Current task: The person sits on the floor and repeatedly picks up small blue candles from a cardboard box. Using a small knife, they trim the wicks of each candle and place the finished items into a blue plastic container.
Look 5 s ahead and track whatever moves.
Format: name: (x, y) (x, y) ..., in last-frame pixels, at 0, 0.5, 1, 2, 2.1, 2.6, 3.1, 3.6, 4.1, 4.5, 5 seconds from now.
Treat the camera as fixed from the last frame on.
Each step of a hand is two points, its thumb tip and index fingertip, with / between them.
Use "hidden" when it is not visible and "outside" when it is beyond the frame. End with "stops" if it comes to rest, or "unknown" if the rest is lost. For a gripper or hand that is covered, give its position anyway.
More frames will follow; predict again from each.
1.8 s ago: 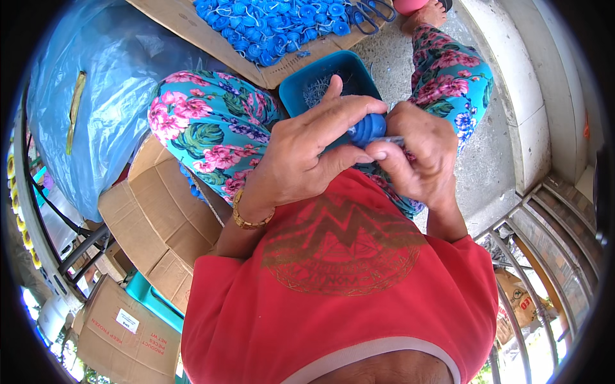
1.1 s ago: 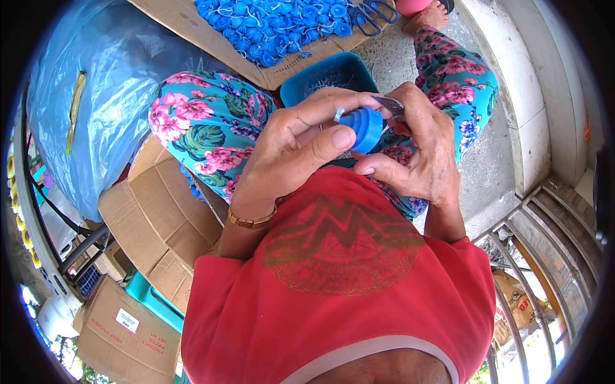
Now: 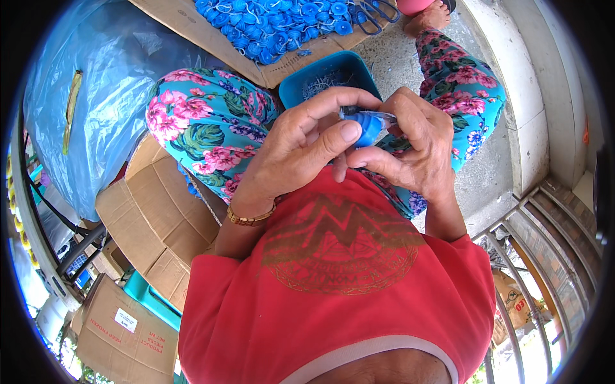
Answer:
orange utility knife: (386, 119) (380, 115) (377, 119) (372, 121) (366, 129) (368, 104) (362, 123) (364, 132) (367, 108) (360, 137) (381, 144)
small blue candle: (366, 129) (359, 128) (357, 127) (348, 128) (345, 127) (344, 118) (346, 118) (347, 120) (347, 114) (347, 121) (338, 112)
left hand: (360, 122)/(370, 107) (350, 123)/(358, 111) (341, 118)/(364, 109) (334, 116)/(342, 90) (327, 110)/(340, 91) (326, 93)/(355, 103) (327, 91)/(358, 111) (329, 95)/(360, 119) (336, 102)/(354, 99) (326, 96)/(359, 112) (313, 84)/(358, 101)
right hand: (347, 160)/(390, 129) (340, 155)/(383, 126) (338, 150)/(376, 127) (337, 161)/(369, 128) (333, 158)/(363, 127) (333, 154)/(376, 118) (338, 147)/(360, 114) (341, 149)/(370, 133) (333, 149)/(372, 117) (336, 150)/(364, 129) (387, 111)/(364, 105)

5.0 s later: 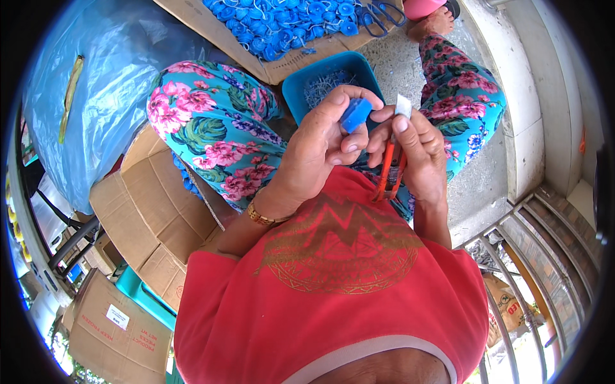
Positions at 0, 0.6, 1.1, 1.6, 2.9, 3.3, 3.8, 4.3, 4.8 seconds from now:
orange utility knife: (393, 149) (374, 128) (373, 123) (375, 124) (373, 128) (372, 118) (386, 118) (399, 120) (414, 128)
small blue candle: (356, 115) (350, 104) (362, 110) (368, 113) hidden hidden hidden hidden hidden
small blue candle: hidden hidden hidden hidden hidden hidden (346, 36) (383, 83) (400, 88)
left hand: (334, 85)/(374, 105) (323, 79)/(364, 92) (336, 91)/(367, 93) (352, 96)/(369, 102) (279, 33)/(274, 26) (295, 21)/(280, 14) (354, 49)/(345, 15) (369, 64)/(395, 62) (409, 115)/(410, 60)
right hand: (402, 118)/(378, 110) (367, 128)/(376, 91) (362, 131)/(380, 93) (372, 131)/(382, 100) (365, 114)/(357, 90) (366, 108)/(358, 94) (397, 103)/(368, 86) (400, 131)/(400, 85) (409, 137)/(413, 88)

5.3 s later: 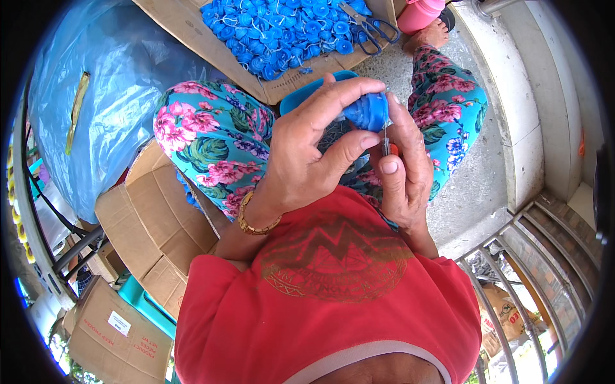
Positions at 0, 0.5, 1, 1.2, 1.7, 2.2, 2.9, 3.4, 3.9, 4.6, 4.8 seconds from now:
orange utility knife: (387, 146) (390, 153) (387, 143) (386, 142) (388, 149) (394, 158) (406, 159) (406, 167) (392, 155) (387, 164) (387, 166)
small blue candle: (368, 111) (372, 120) (366, 110) (363, 109) (366, 123) (370, 129) (372, 120) (364, 120) (359, 119) (361, 127) (363, 132)
left hand: (371, 136)/(374, 88) (373, 143)/(379, 98) (369, 138)/(374, 82) (369, 139)/(372, 80) (361, 146)/(367, 98) (363, 149)/(371, 102) (372, 144)/(378, 90) (334, 115)/(368, 92) (325, 96)/(372, 112) (343, 111)/(362, 110) (344, 115)/(367, 114)
right hand: (384, 156)/(387, 105) (394, 151)/(386, 111) (383, 149)/(389, 105) (381, 150)/(389, 106) (382, 155)/(390, 111) (402, 148)/(387, 116) (414, 159)/(403, 109) (417, 160)/(396, 115) (392, 160)/(387, 115) (391, 155)/(377, 118) (396, 145)/(376, 113)

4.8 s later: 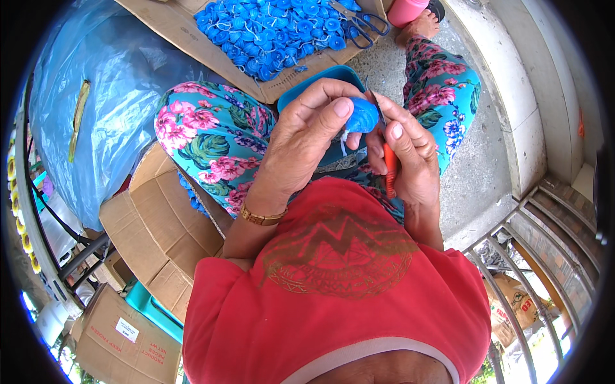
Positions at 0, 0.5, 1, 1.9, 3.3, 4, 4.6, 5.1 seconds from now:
orange utility knife: (387, 149) (383, 150) (398, 154) (366, 122) (416, 127) (403, 119) (385, 134) (374, 164)
small blue candle: (360, 115) (354, 107) (348, 99) (342, 115) (106, 203) hidden hidden hidden
small blue candle: hidden hidden hidden hidden hidden hidden (334, 68) (345, 103)
left hand: (341, 98)/(364, 97) (336, 95)/(359, 89) (336, 102)/(338, 86) (344, 116)/(348, 87) (118, 173)/(108, 178) (342, 48)/(322, 38) (326, 58)/(343, 56) (341, 101)/(356, 74)
right hand: (395, 127)/(372, 97) (385, 138)/(372, 100) (418, 136)/(375, 111) (365, 138)/(364, 98) (422, 104)/(402, 82) (407, 106)/(388, 91) (395, 103)/(362, 95) (384, 134)/(355, 106)

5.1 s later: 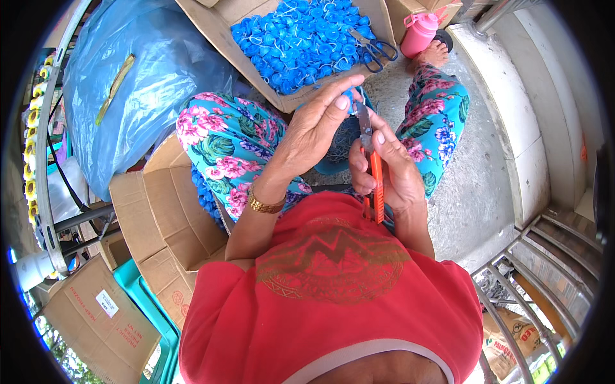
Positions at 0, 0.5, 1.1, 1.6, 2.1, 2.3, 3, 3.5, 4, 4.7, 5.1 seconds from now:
orange utility knife: (373, 161) (373, 151) (354, 126) (358, 118) (388, 144) (378, 158) (362, 136) (365, 133) (364, 138) (362, 148) (373, 147)
small blue candle: (350, 103) (329, 140) (335, 115) (351, 126) (346, 136) (343, 136) (343, 116) (345, 110) (346, 116) (346, 128) (351, 139)
left hand: (346, 98)/(361, 82) (338, 113)/(351, 118) (335, 103)/(352, 95) (339, 107)/(348, 103) (339, 117)/(354, 123) (333, 126)/(353, 122) (340, 118)/(346, 99) (337, 118)/(338, 89) (341, 131)/(343, 94) (341, 145)/(348, 107) (342, 158)/(354, 115)
right hand: (382, 133)/(360, 111) (362, 155)/(343, 124) (368, 139)/(356, 109) (369, 137)/(362, 104) (389, 106)/(383, 89) (378, 128)/(370, 116) (361, 141)/(364, 115) (362, 139)/(367, 109) (360, 146)/(365, 113) (362, 154)/(364, 120) (367, 153)/(368, 126)

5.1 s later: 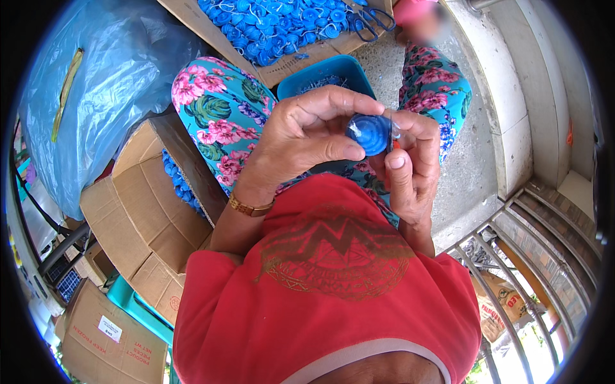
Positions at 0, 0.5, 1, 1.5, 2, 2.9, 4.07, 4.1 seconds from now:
orange utility knife: (393, 142) (382, 138) (383, 139) (379, 139) (384, 144) (383, 156) (375, 148) (375, 148)
small blue candle: (369, 133) (362, 110) (369, 112) (363, 108) (361, 119) (355, 141) (359, 116) (360, 116)
left hand: (360, 156)/(371, 103) (354, 119)/(371, 82) (365, 122)/(376, 87) (357, 119)/(371, 82) (355, 135)/(370, 94) (348, 161)/(373, 116) (357, 131)/(370, 91) (357, 133)/(370, 91)
right hand: (388, 151)/(386, 115) (371, 145)/(394, 111) (373, 144)/(395, 102) (372, 148)/(387, 101) (378, 153)/(384, 111) (381, 168)/(379, 132) (364, 153)/(386, 114) (364, 152)/(386, 115)

